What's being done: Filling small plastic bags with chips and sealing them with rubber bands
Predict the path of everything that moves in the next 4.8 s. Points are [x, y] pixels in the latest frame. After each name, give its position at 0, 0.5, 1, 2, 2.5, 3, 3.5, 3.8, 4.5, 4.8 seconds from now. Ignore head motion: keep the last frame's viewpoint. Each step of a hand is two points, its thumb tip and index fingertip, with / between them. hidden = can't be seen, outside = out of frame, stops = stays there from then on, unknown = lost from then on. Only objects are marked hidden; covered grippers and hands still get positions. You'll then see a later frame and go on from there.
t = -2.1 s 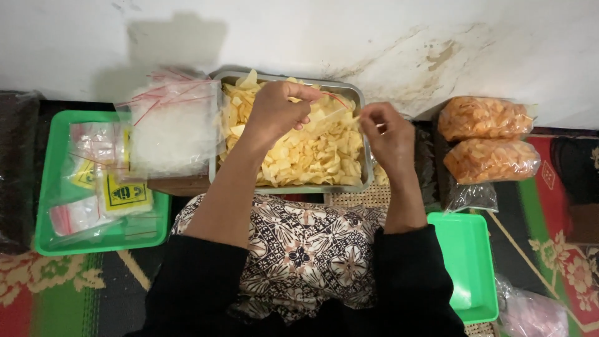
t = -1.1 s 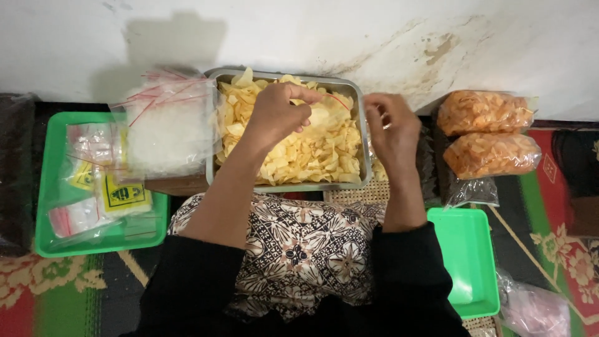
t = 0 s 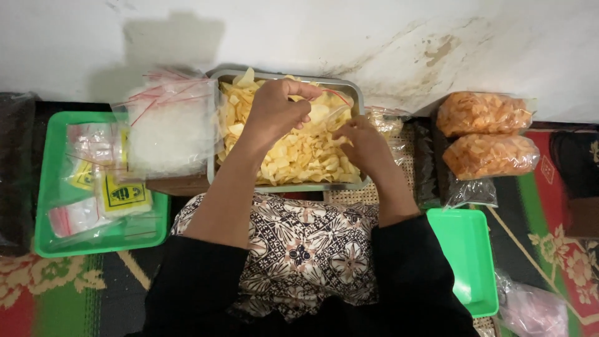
small clear zip bag: [327, 111] [323, 110] [327, 119] [323, 116] [324, 114] [319, 126] [329, 126] [326, 124] [309, 126] [310, 124]
left hand: [303, 109]/[315, 97] [300, 109]/[311, 96] [308, 116]/[319, 104] [303, 114]/[313, 102] [304, 112]/[312, 99] [309, 111]/[317, 102] [312, 156]/[313, 135] [315, 155]/[309, 130] [301, 111]/[300, 105] [298, 110]/[299, 104]
right hand: [342, 148]/[336, 142] [338, 155]/[335, 153] [350, 109]/[349, 107] [366, 115]/[360, 115] [353, 166]/[350, 166] [330, 128]/[330, 122] [348, 116]/[355, 110] [348, 114]/[350, 109] [333, 117]/[334, 106] [336, 108]/[342, 88]

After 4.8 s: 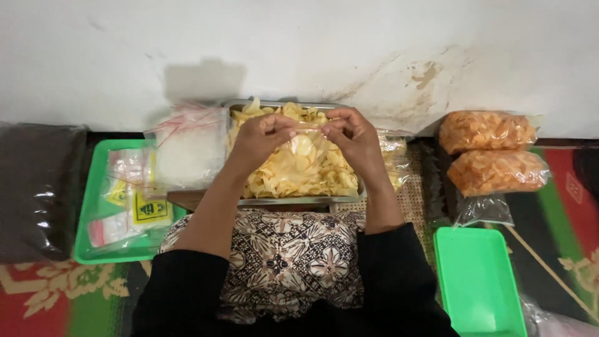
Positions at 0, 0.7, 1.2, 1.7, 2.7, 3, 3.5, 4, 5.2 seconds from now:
small clear zip bag: [303, 145] [306, 144] [310, 139] [308, 140] [306, 142] [306, 143] [305, 143] [303, 132] [311, 139]
left hand: [292, 133]/[293, 128] [299, 131]/[298, 129] [304, 126]/[305, 129] [304, 133]/[304, 129] [302, 135]/[303, 131] [304, 138]/[302, 132] [304, 135]/[305, 133] [292, 122]/[295, 123] [306, 133]/[309, 130]
right hand: [325, 131]/[330, 113] [323, 139]/[326, 122] [328, 135]/[335, 121] [321, 136]/[328, 123] [312, 137]/[319, 115] [313, 136]/[318, 118] [311, 136]/[317, 122] [325, 131]/[328, 118] [321, 138]/[318, 131]

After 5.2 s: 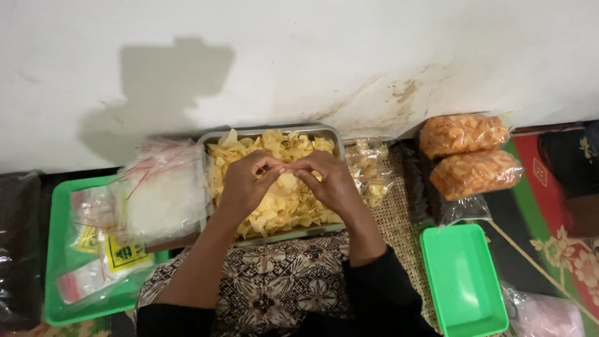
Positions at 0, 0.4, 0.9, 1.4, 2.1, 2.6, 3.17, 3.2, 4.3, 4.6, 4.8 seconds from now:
small clear zip bag: [285, 183] [380, 154] [396, 144] [400, 157] [404, 159] [414, 162] [337, 147] stops
small clear zip bag: hidden hidden hidden hidden hidden hidden hidden hidden [232, 161] [229, 141] [233, 139]
left hand: [281, 171]/[283, 168] [264, 168]/[264, 152] [178, 220]/[180, 200] [153, 260]/[158, 243] [151, 284]/[158, 267] [148, 189]/[145, 174] [158, 114]/[146, 93] [159, 114]/[147, 92] [157, 113]/[148, 93] [221, 141]/[202, 112] [233, 150]/[233, 143]
right hand: [297, 173]/[292, 168] [394, 146]/[393, 141] [412, 137]/[413, 124] [410, 147]/[416, 149] [415, 139]/[416, 139] [435, 149]/[435, 145] [326, 146]/[319, 141] [309, 147]/[302, 141] [257, 147]/[260, 144] [255, 143]/[255, 136] [263, 141]/[264, 128]

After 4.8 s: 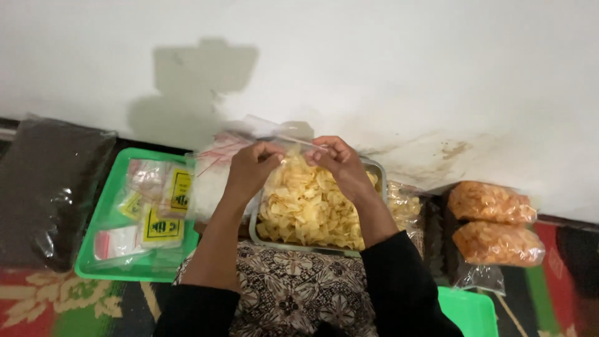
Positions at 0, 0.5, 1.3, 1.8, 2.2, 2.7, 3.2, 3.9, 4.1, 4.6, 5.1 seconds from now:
small clear zip bag: [284, 150] [289, 190] [284, 195] [284, 191] [285, 190] [285, 191] [284, 189] [283, 191] [280, 190] [287, 156] [261, 137]
left hand: [282, 160]/[282, 153] [279, 171]/[279, 164] [272, 175]/[275, 172] [271, 176]/[277, 163] [269, 174]/[276, 159] [270, 175]/[277, 162] [271, 176]/[277, 163] [269, 177]/[273, 165] [264, 173]/[265, 161] [265, 159]/[262, 150] [270, 163]/[274, 158]
right hand: [314, 155]/[315, 141] [304, 167]/[301, 159] [294, 170]/[294, 162] [294, 169]/[291, 155] [296, 169]/[294, 161] [296, 169]/[293, 160] [294, 170]/[290, 161] [292, 172]/[295, 165] [292, 168]/[294, 159] [308, 153]/[308, 149] [280, 173]/[280, 164]

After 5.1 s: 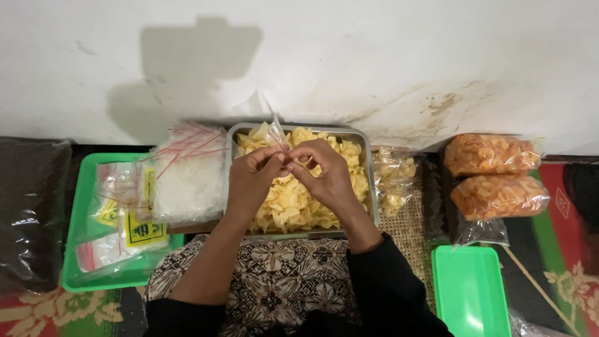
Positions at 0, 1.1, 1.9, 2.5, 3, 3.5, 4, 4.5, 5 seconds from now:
small clear zip bag: [272, 129] [272, 138] [284, 148] [284, 158] [274, 149] [290, 162] [301, 162] [303, 169] [295, 178]
left hand: [281, 156]/[284, 151] [288, 163]/[284, 167] [277, 172]/[271, 173] [266, 151]/[271, 148] [272, 153]/[277, 148] [284, 156]/[292, 151] [297, 159]/[310, 154] [297, 172]/[314, 170] [286, 168]/[298, 164]
right hand: [289, 166]/[291, 157] [293, 173]/[292, 164] [308, 155]/[306, 155] [300, 161]/[293, 158] [284, 178]/[278, 165] [300, 177]/[300, 172] [303, 190]/[304, 177] [300, 200]/[308, 189] [311, 196]/[300, 177]

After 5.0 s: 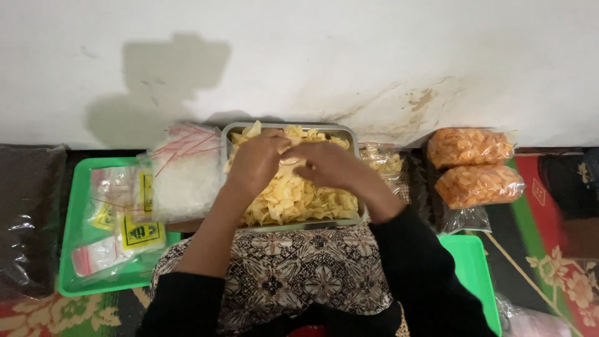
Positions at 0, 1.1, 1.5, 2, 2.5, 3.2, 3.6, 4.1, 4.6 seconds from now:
small clear zip bag: [288, 163] [277, 176] [295, 174] [293, 174] [293, 174] [292, 173] [291, 176] [290, 174] [292, 169]
yellow chip: hidden [324, 153] [306, 144] [298, 161] hidden hidden hidden hidden hidden
large pale yellow chip: [253, 130] [253, 130] [253, 130] [253, 130] [253, 130] [253, 130] [253, 130] [256, 127] [292, 152]
left hand: [280, 153]/[290, 150] [254, 158]/[269, 153] [276, 163]/[291, 158] [276, 162]/[290, 157] [275, 164]/[288, 161] [273, 163]/[287, 164] [275, 165]/[289, 166] [273, 163]/[286, 167] [277, 162]/[284, 160]
right hand: [304, 176]/[293, 160] [319, 159]/[322, 154] [314, 150]/[313, 144] [306, 159]/[302, 153] [303, 125]/[297, 121] [301, 148]/[301, 143] [272, 125]/[270, 119] [260, 126]/[259, 120] [300, 150]/[303, 141]

